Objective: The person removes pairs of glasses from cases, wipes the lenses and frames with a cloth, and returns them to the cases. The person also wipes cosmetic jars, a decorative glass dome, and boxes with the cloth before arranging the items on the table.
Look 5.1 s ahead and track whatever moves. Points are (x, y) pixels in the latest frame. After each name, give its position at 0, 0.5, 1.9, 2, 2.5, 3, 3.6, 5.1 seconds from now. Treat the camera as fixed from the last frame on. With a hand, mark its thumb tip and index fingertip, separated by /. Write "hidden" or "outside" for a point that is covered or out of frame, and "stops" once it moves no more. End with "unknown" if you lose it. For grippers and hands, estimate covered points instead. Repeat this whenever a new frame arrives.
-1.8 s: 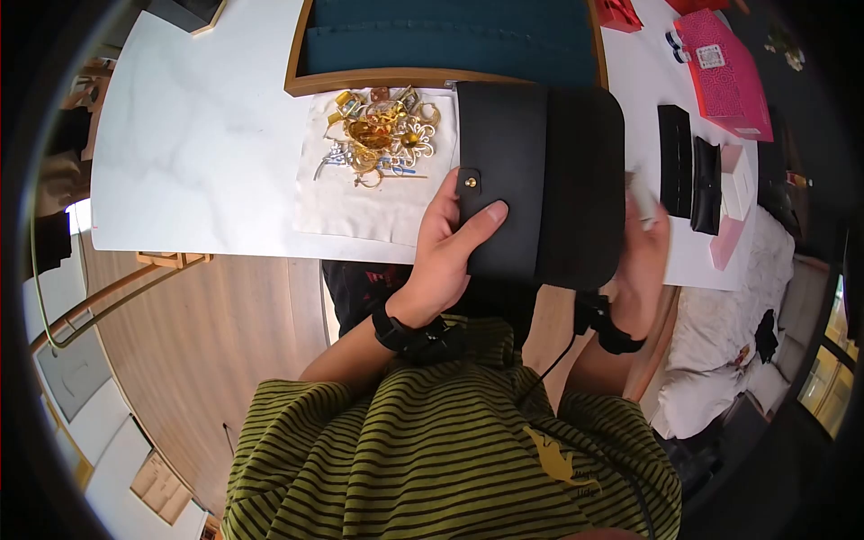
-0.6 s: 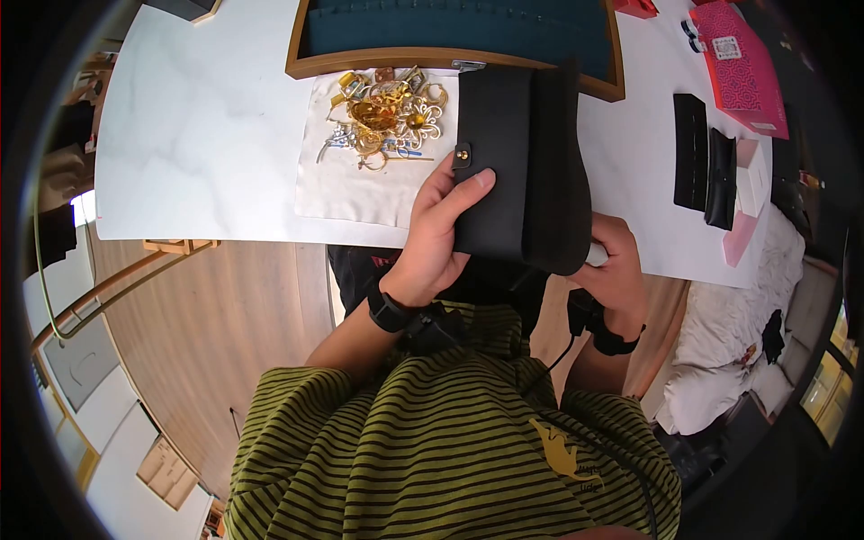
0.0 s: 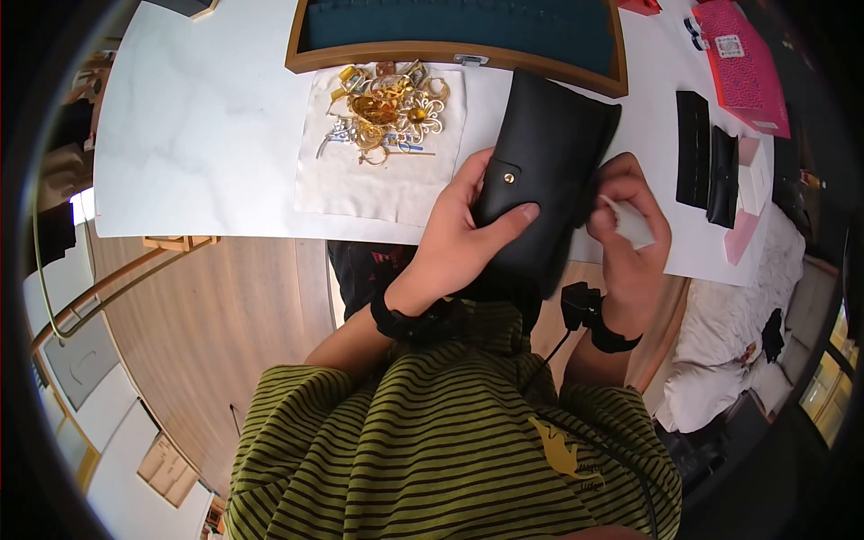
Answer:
black leather glasses pouch with gold stud: (540, 182) (544, 177) (687, 133) (708, 89) (687, 35) stops
small white wiping cloth: (629, 223) (586, 215) (726, 164) (740, 103) (754, 76) (687, 177) (781, 187) (725, 156)
long black rigid glasses case: (693, 148) (693, 148) (693, 148) (693, 148) (693, 148) (691, 162) (713, 191) (676, 84)
black soft leather glasses pouch: (722, 177) (722, 177) (722, 177) (722, 177) (722, 177) (722, 177) hidden (743, 160)
left hand: (531, 212)/(520, 157) (523, 219)/(514, 155) (529, 222)/(539, 208) (530, 230)/(531, 229) (541, 236)/(536, 238) (639, 252)/(656, 206) (701, 223)/(706, 188) (680, 170)/(681, 167)
right hand: (590, 212)/(599, 205) (559, 215)/(571, 196) (693, 139)/(690, 125) (715, 90)/(711, 88) (743, 78)/(739, 75) (691, 198)/(712, 164) (778, 184)/(766, 157) (726, 180)/(736, 166)

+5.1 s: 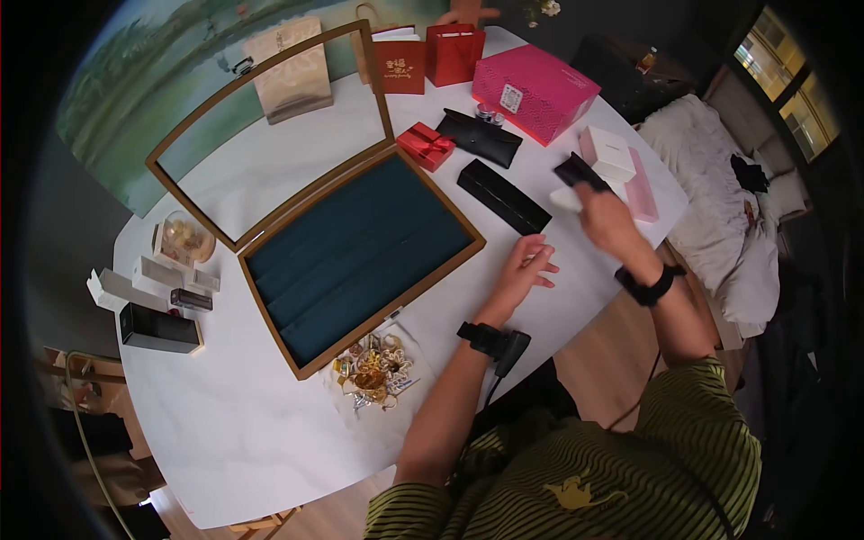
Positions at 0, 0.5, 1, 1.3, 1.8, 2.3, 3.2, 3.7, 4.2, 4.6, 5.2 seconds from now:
small white wiping cloth: (566, 198) (550, 271) (545, 269) (545, 269) (523, 254) (512, 250) stops
long black rigid glasses case: (504, 197) (504, 197) (504, 197) (504, 197) (504, 197) (504, 197) (558, 197) stops
black soft leather glasses pouch: (581, 175) (580, 182) (515, 179) (515, 179) (515, 179) (515, 179) (589, 189) (603, 192) stops
white Chanel box: (607, 154) (607, 154) (607, 154) (599, 148) (601, 202) (547, 266) (552, 264) (539, 218) (541, 212) (538, 213) (524, 221)
translucent pink glasses case: (640, 188) (640, 188) (640, 188) (640, 188) (640, 188) (640, 188) (640, 188) (640, 188) (631, 177) (629, 198) (583, 293)
left hand: (546, 251)/(549, 242) (542, 267)/(555, 267) (545, 270)/(553, 266) (543, 270)/(551, 266) (525, 262)/(530, 251) (518, 261)/(521, 229) (519, 266)/(522, 232) (518, 264)/(514, 223) (520, 267)/(519, 222) (521, 266)/(521, 226) (517, 263)/(519, 246)
right hand: (579, 212)/(577, 193) (592, 204)/(601, 174) (532, 197)/(534, 168) (592, 164)/(604, 128) (605, 230)/(595, 168) (561, 301)/(550, 251) (581, 211)/(590, 177) (562, 252)/(557, 209) (629, 209)/(643, 182) (637, 215)/(628, 201) (618, 336)/(606, 289)

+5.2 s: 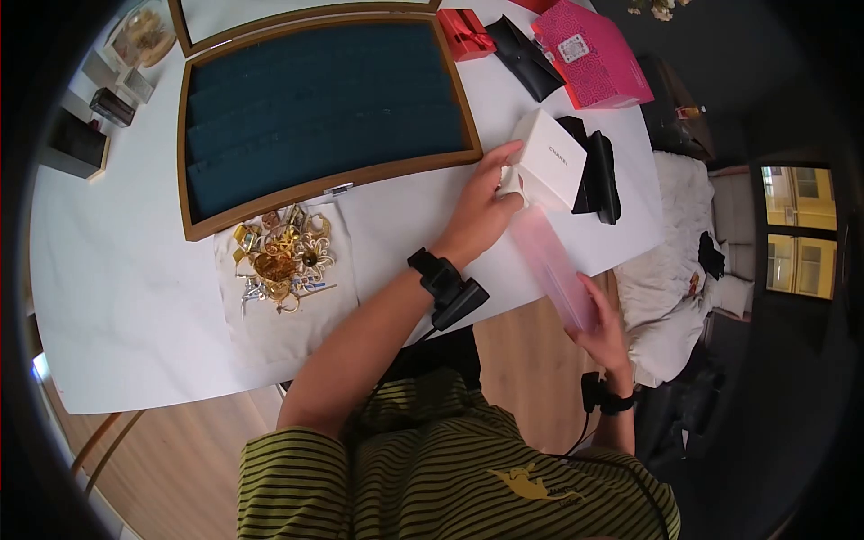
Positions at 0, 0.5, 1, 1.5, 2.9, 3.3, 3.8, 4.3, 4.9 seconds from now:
black leather glasses pouch with gold stud: (525, 58) (525, 58) (525, 58) (509, 45) (523, 141) (513, 146) stops
small white wiping cloth: (510, 182) (520, 193) (547, 219) (322, 438) (372, 335) (367, 331) stops
white Chanel box: (547, 161) (585, 129) (585, 129) (585, 129) (585, 129) (585, 129) (577, 112) (571, 102) (549, 86)
translucent pink glasses case: (553, 267) (538, 215) (567, 183) stops
small red gift box with ribbon: (466, 34) (466, 34) (466, 34) (466, 34) (466, 34) (469, 33) (491, 33) (477, 26) (477, 26)
left hand: (513, 200)/(525, 183) (512, 200)/(519, 185) (522, 227)/(544, 206) (340, 431)/(336, 424) (376, 335)/(378, 327) (375, 331)/(376, 323) (366, 329)/(368, 320) (370, 328)/(367, 321) (373, 325)/(368, 319)
right hand: (571, 329)/(582, 277) (532, 258)/(563, 216) (602, 142)/(616, 126) (519, 68)/(526, 49) (512, 164)/(552, 165) (480, 48)/(506, 32) (490, 34)/(524, 20) (564, 119)/(598, 94) (514, 49)/(532, 32)

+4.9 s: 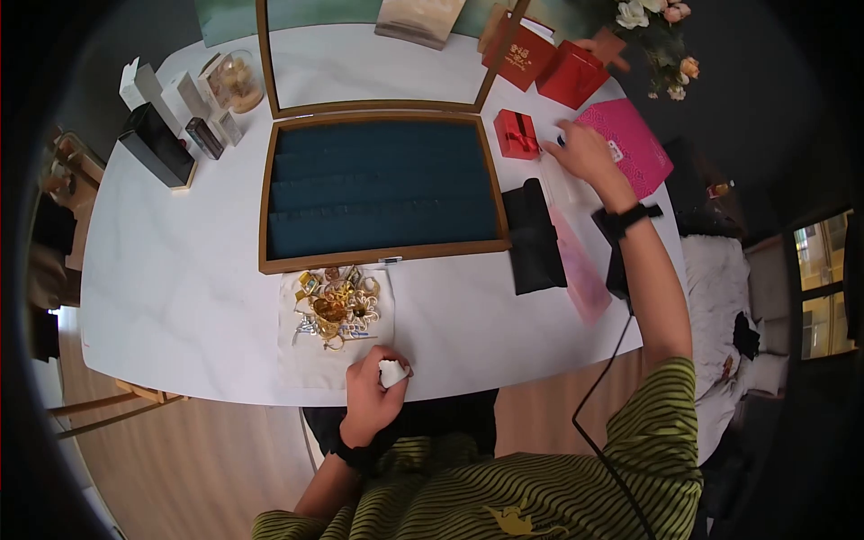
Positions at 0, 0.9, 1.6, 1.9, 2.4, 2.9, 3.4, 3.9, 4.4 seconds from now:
white Chanel box: (567, 182) (568, 176) (538, 166) (529, 160) stops
right hand: (541, 148)/(558, 131) (555, 180)/(570, 152) (535, 183)/(555, 146) (539, 162)/(568, 142) (516, 294)/(543, 245) (532, 252)/(533, 234) (525, 252)/(521, 237) (523, 252)/(520, 239) (528, 255)/(524, 244)

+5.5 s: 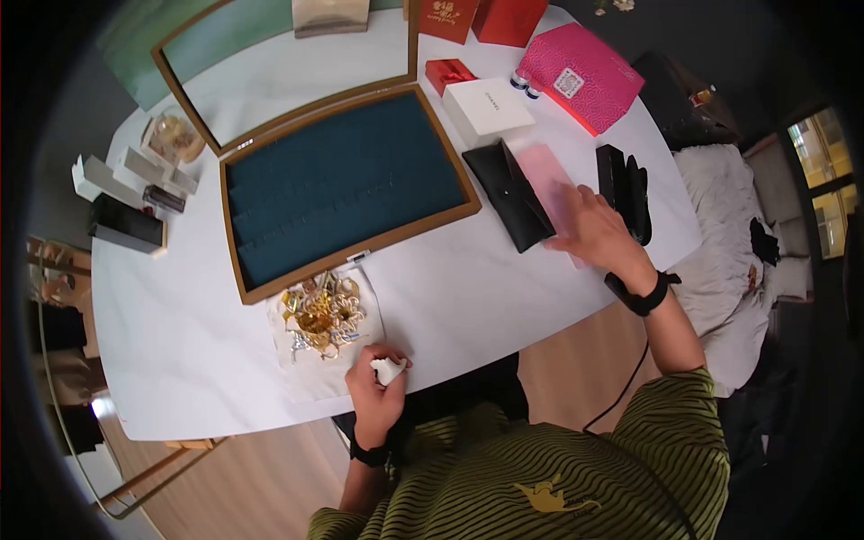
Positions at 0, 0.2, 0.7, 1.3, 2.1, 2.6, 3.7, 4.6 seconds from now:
small white wiping cloth: (387, 370) (387, 371) (388, 369) (387, 369) (387, 372) (387, 370) (385, 372) (412, 355)
black soft leather glasses pouch: (637, 198) (637, 198) (639, 201) (642, 164) (568, 182) (569, 179) (589, 175) (589, 175)
translucent pink glasses case: (551, 193) (554, 199) (547, 211) stops
large pink patterned box: (581, 77) (581, 77) (581, 77) (581, 77) (581, 77) (581, 77) (603, 94) (652, 123)
left hand: (392, 369)/(393, 362) (394, 371)/(393, 363) (396, 371)/(396, 362) (398, 369)/(396, 362) (399, 367)/(394, 361) (395, 371)/(394, 362) (397, 368)/(391, 361) (418, 359)/(419, 344)
right hand: (557, 243)/(567, 185) (560, 243)/(566, 183) (619, 197)/(646, 166) (630, 169)/(644, 145) (596, 192)/(615, 161) (574, 194)/(584, 166) (641, 132)/(647, 109) (653, 141)/(662, 115)

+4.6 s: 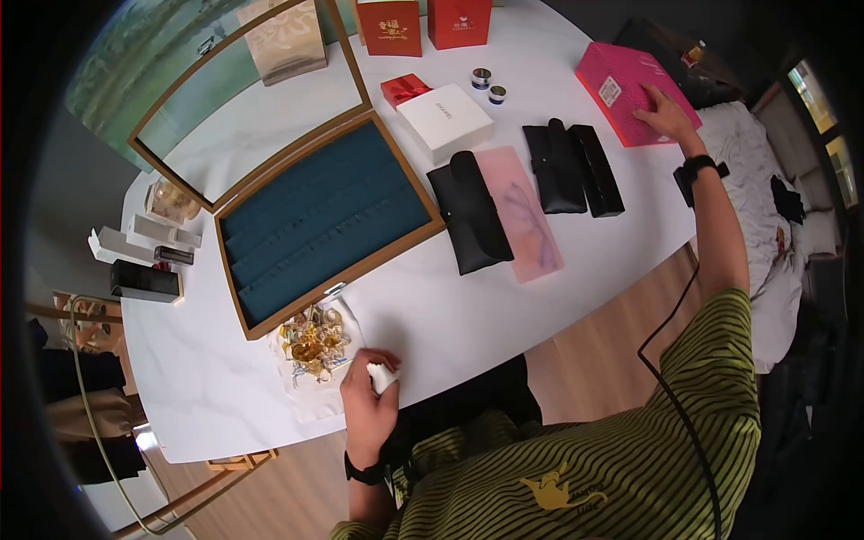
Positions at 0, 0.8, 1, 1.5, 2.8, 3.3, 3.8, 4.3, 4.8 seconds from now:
black leather glasses pouch with gold stud: (470, 212) (475, 202) (489, 198) (514, 189) (529, 148) stops
small white wiping cloth: (382, 377) hidden hidden hidden (396, 347) (409, 320) (402, 348) (415, 341) hidden
large pink patterned box: (636, 93) (667, 159) (672, 174) (686, 189) (501, 320) (493, 320) (471, 326) (506, 290) (493, 292)
left hand: (390, 380)/(387, 366) (475, 277)/(491, 218) (488, 273)/(515, 222) (516, 253)/(542, 219) (397, 341)/(379, 288) (412, 324)/(391, 276) (410, 349)/(414, 320) (411, 347)/(394, 317) (382, 329)/(356, 305)
right hand: (636, 112)/(642, 81) (699, 156)/(710, 162) (715, 188)/(714, 193) (732, 239)/(708, 234) (635, 309)/(601, 295) (624, 309)/(597, 296) (588, 340)/(557, 334) (608, 322)/(562, 313) (594, 330)/(552, 317)

